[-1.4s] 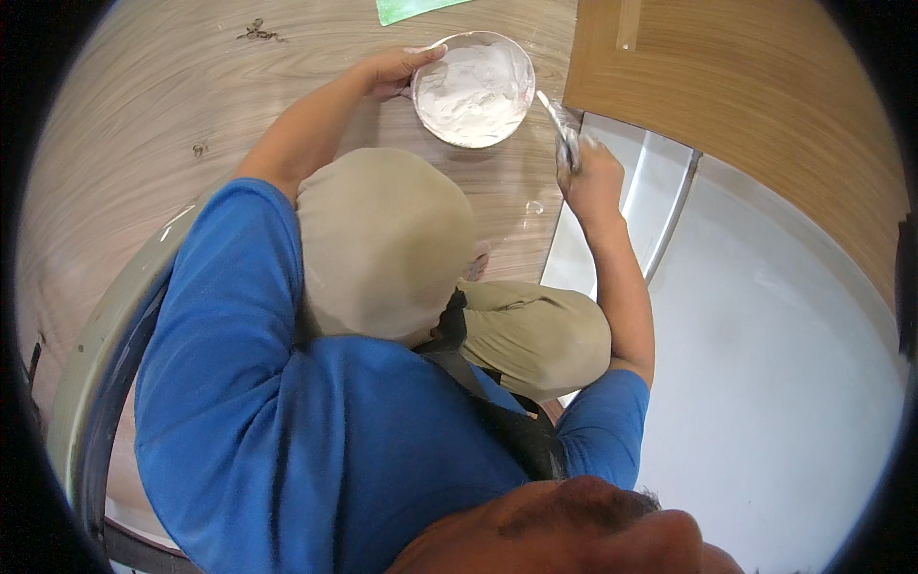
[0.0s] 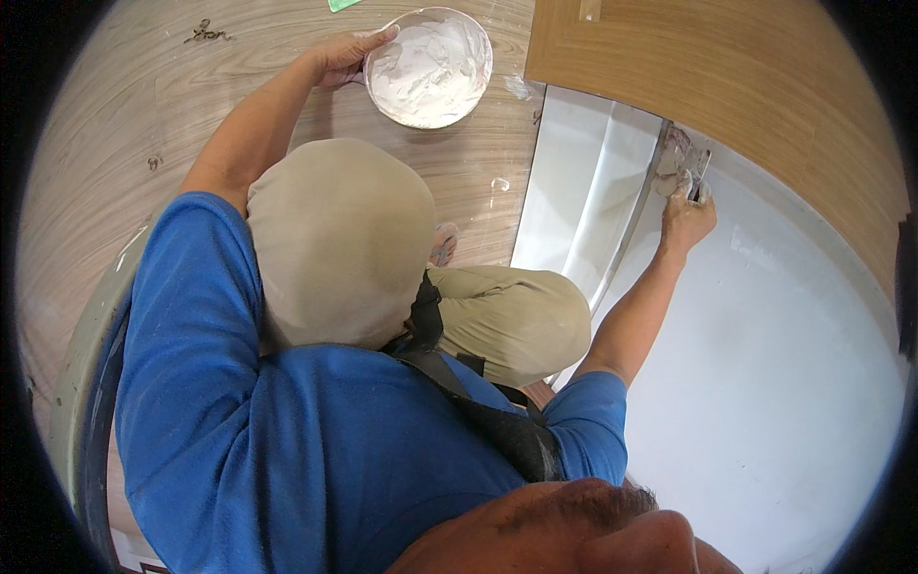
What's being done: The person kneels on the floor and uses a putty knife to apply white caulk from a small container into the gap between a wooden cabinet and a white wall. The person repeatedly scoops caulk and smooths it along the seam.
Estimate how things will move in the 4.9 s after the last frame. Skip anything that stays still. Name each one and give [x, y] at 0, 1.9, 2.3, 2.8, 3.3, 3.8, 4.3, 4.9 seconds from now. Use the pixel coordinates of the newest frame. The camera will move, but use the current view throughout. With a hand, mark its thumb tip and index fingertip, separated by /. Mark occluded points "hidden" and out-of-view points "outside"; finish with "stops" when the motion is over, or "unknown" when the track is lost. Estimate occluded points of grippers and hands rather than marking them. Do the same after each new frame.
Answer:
right hand: [685, 177]/[688, 179] [692, 179]/[694, 188] [691, 173]/[695, 181] [689, 171]/[695, 180] [704, 184]/[706, 191] [686, 176]/[687, 184] [689, 172]/[690, 181] [703, 182]/[704, 187]

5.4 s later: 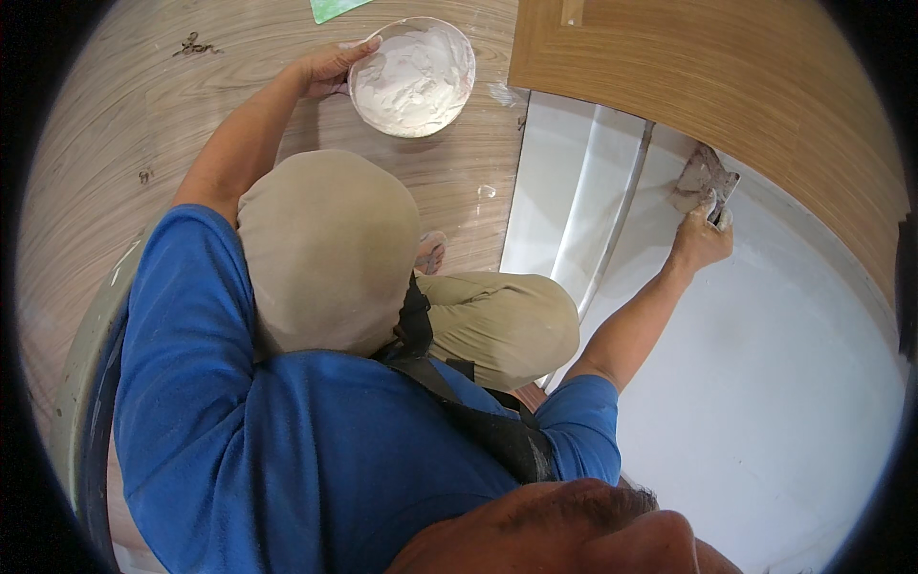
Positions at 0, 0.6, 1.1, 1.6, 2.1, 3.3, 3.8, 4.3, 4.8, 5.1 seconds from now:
wide putty-smeared putty knife: [707, 187] [733, 203] [776, 249] [532, 145] [460, 138] [488, 111] [525, 113] [620, 172] [668, 169] [668, 166]
right hand: [709, 195]/[708, 201] [737, 213]/[736, 220] [781, 257]/[776, 267] [550, 153]/[549, 153] [473, 140]/[470, 144] [487, 118]/[496, 114] [530, 142]/[533, 131] [618, 191]/[625, 186] [673, 180]/[674, 185] [674, 175]/[672, 179]

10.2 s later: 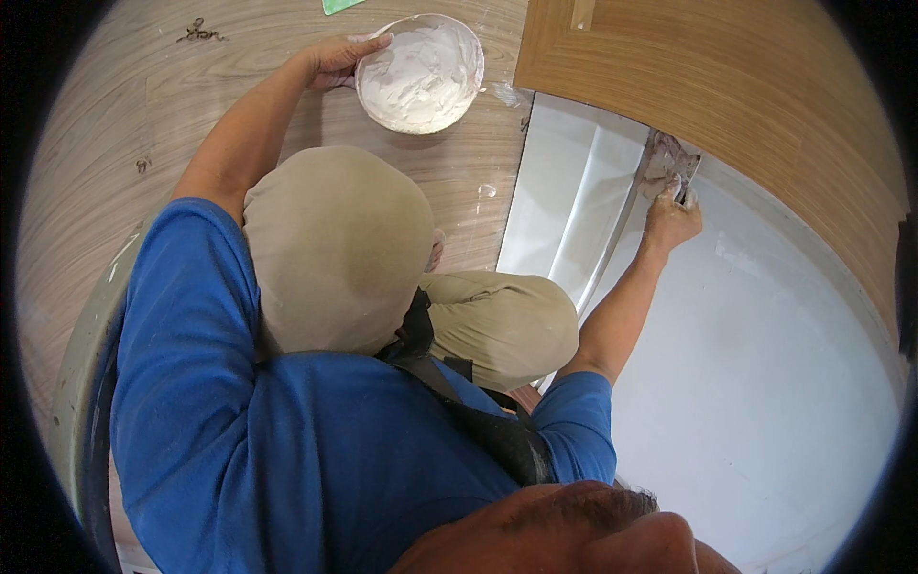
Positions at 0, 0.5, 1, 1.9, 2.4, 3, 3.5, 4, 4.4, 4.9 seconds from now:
wide putty-smeared putty knife: [670, 171] [681, 177] [716, 199] [562, 153] [470, 133] [449, 140] [496, 171] [638, 169] [634, 154] [636, 154]
right hand: [674, 178]/[673, 188] [685, 187]/[683, 190] [719, 208]/[717, 214] [576, 166]/[576, 168] [483, 136]/[478, 135] [461, 141]/[454, 141] [513, 168]/[512, 172] [621, 188]/[630, 177] [615, 171]/[629, 151] [621, 167]/[630, 154]

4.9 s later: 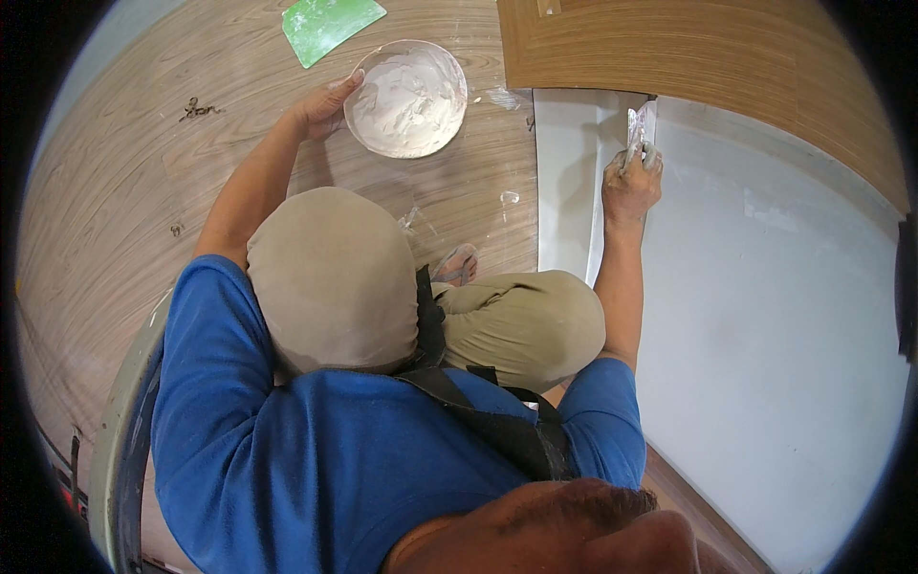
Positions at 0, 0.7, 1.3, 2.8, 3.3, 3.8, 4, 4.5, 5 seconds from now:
wide putty-smeared putty knife: [641, 136] [643, 132] [640, 129] [490, 138] [536, 181] [645, 149] [641, 134] [647, 128] [647, 129]
right hand: [628, 153]/[635, 137] [626, 148]/[636, 134] [628, 150]/[633, 144] [499, 162]/[500, 155] [543, 188]/[550, 186] [634, 168]/[637, 161] [628, 155]/[634, 139] [633, 146]/[640, 137] [636, 150]/[642, 147]

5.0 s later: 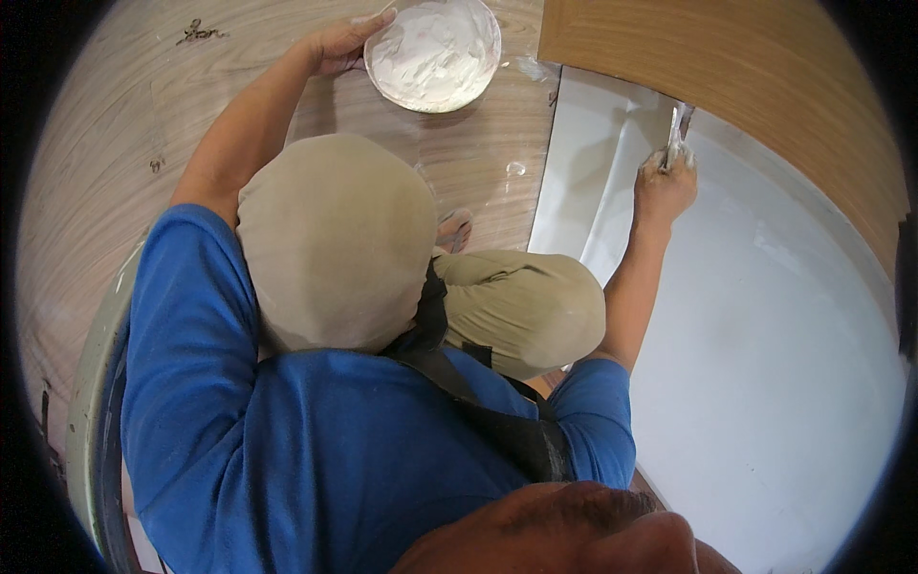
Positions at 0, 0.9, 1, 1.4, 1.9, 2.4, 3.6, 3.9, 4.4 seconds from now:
round bowl of white putty: [432, 52] [430, 49] [431, 49] [425, 48] [427, 47] [422, 44] [421, 71] [421, 71] [434, 65]
wide putty-smeared putty knife: [676, 135] [679, 136] [677, 138] [619, 154] [558, 146] [564, 144] [574, 137] [547, 121] [616, 114]
left hand: [391, 12]/[399, 28] [389, 10]/[400, 30] [389, 10]/[400, 29] [385, 11]/[397, 28] [390, 18]/[395, 28] outside/[402, 17] [386, 37]/[372, 49] [399, 43]/[368, 53] [427, 24]/[401, 34]
right hand: [661, 152]/[666, 151] [665, 153]/[671, 147] [662, 156]/[668, 149] [615, 169]/[622, 154] [575, 159]/[575, 149] [587, 149]/[583, 136] [584, 185]/[584, 154] [557, 157]/[561, 135] [609, 137]/[613, 126]

